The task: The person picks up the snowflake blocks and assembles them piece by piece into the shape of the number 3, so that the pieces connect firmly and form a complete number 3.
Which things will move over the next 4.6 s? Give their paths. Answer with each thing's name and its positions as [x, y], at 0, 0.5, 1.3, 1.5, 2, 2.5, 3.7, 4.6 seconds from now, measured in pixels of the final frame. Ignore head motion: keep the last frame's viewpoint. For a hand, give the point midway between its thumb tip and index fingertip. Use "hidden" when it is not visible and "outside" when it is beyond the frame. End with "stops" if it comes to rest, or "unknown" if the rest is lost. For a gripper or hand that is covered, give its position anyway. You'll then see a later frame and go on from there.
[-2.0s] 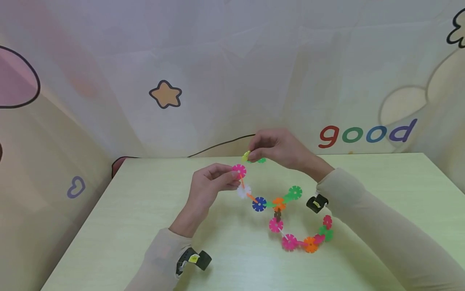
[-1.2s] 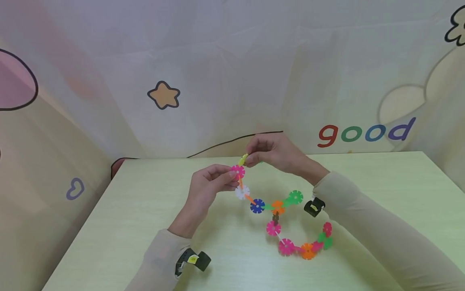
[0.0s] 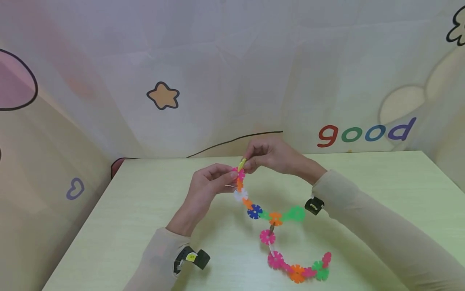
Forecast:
multicolored snowflake block assembly: [275, 218] [287, 207] [283, 206] [282, 207] stops
yellow snowflake block: [242, 164] [236, 172] [236, 169] [235, 169] [235, 168] [237, 169] stops
green snowflake block: [260, 160] [260, 160] [260, 160] [260, 160] [262, 163] [264, 158] [241, 158] [240, 164]
right hand: [247, 163] [240, 167] [262, 153] [262, 155] [261, 163] [264, 153] [245, 153] [244, 160]

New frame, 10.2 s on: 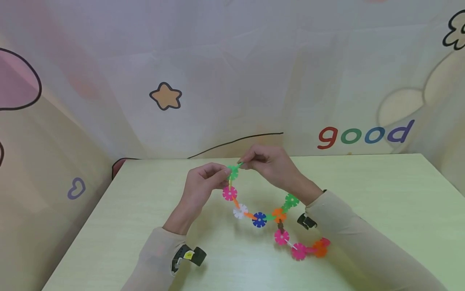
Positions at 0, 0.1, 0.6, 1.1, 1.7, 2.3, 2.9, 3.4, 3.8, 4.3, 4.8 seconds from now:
multicolored snowflake block assembly: [279, 215] [279, 215] [277, 213] [273, 209] [271, 206] [269, 202] [272, 182] [269, 183] [269, 189] [268, 191] [269, 193]
yellow snowflake block: [230, 184] [230, 184] [226, 183] [222, 179] [221, 178] [219, 175] [220, 172] [219, 178] [222, 183] [224, 188] [225, 194]
green snowflake block: [232, 173] [233, 173] [229, 172] [224, 169] [222, 168] [220, 166] [219, 164] [217, 173] [217, 182] [222, 191] [224, 201]
green snowflake block: [238, 165] [238, 165] [235, 164] [229, 160] [227, 159] [225, 157] [223, 156] [220, 168] [221, 183] [225, 195] [228, 208]
left hand: [232, 170] [232, 170] [228, 169] [224, 166] [223, 165] [221, 163] [220, 163] [219, 174] [221, 180] [223, 188] [222, 193]
right hand: [244, 166] [244, 165] [259, 153] [302, 170] [317, 208] [315, 205] [321, 181] [324, 182] [323, 188] [319, 198] [318, 204]

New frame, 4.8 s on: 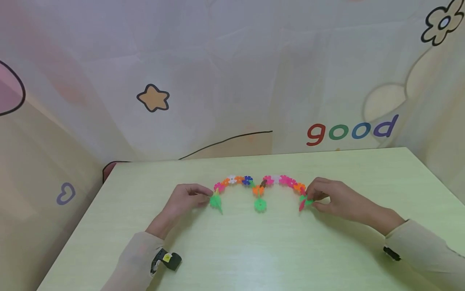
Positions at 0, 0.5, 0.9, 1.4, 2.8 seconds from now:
yellow snowflake block: [217, 194] [217, 194] [217, 195] [219, 191] [240, 163]
green snowflake block: [215, 200] [217, 202] [216, 202] [217, 198] [234, 165]
green snowflake block: [219, 208] [221, 210] hidden hidden [230, 170]
left hand: [213, 193] [215, 195] [221, 202] [221, 198] [229, 168]
right hand: [307, 200] [307, 196] [285, 171] [281, 178] [278, 201]

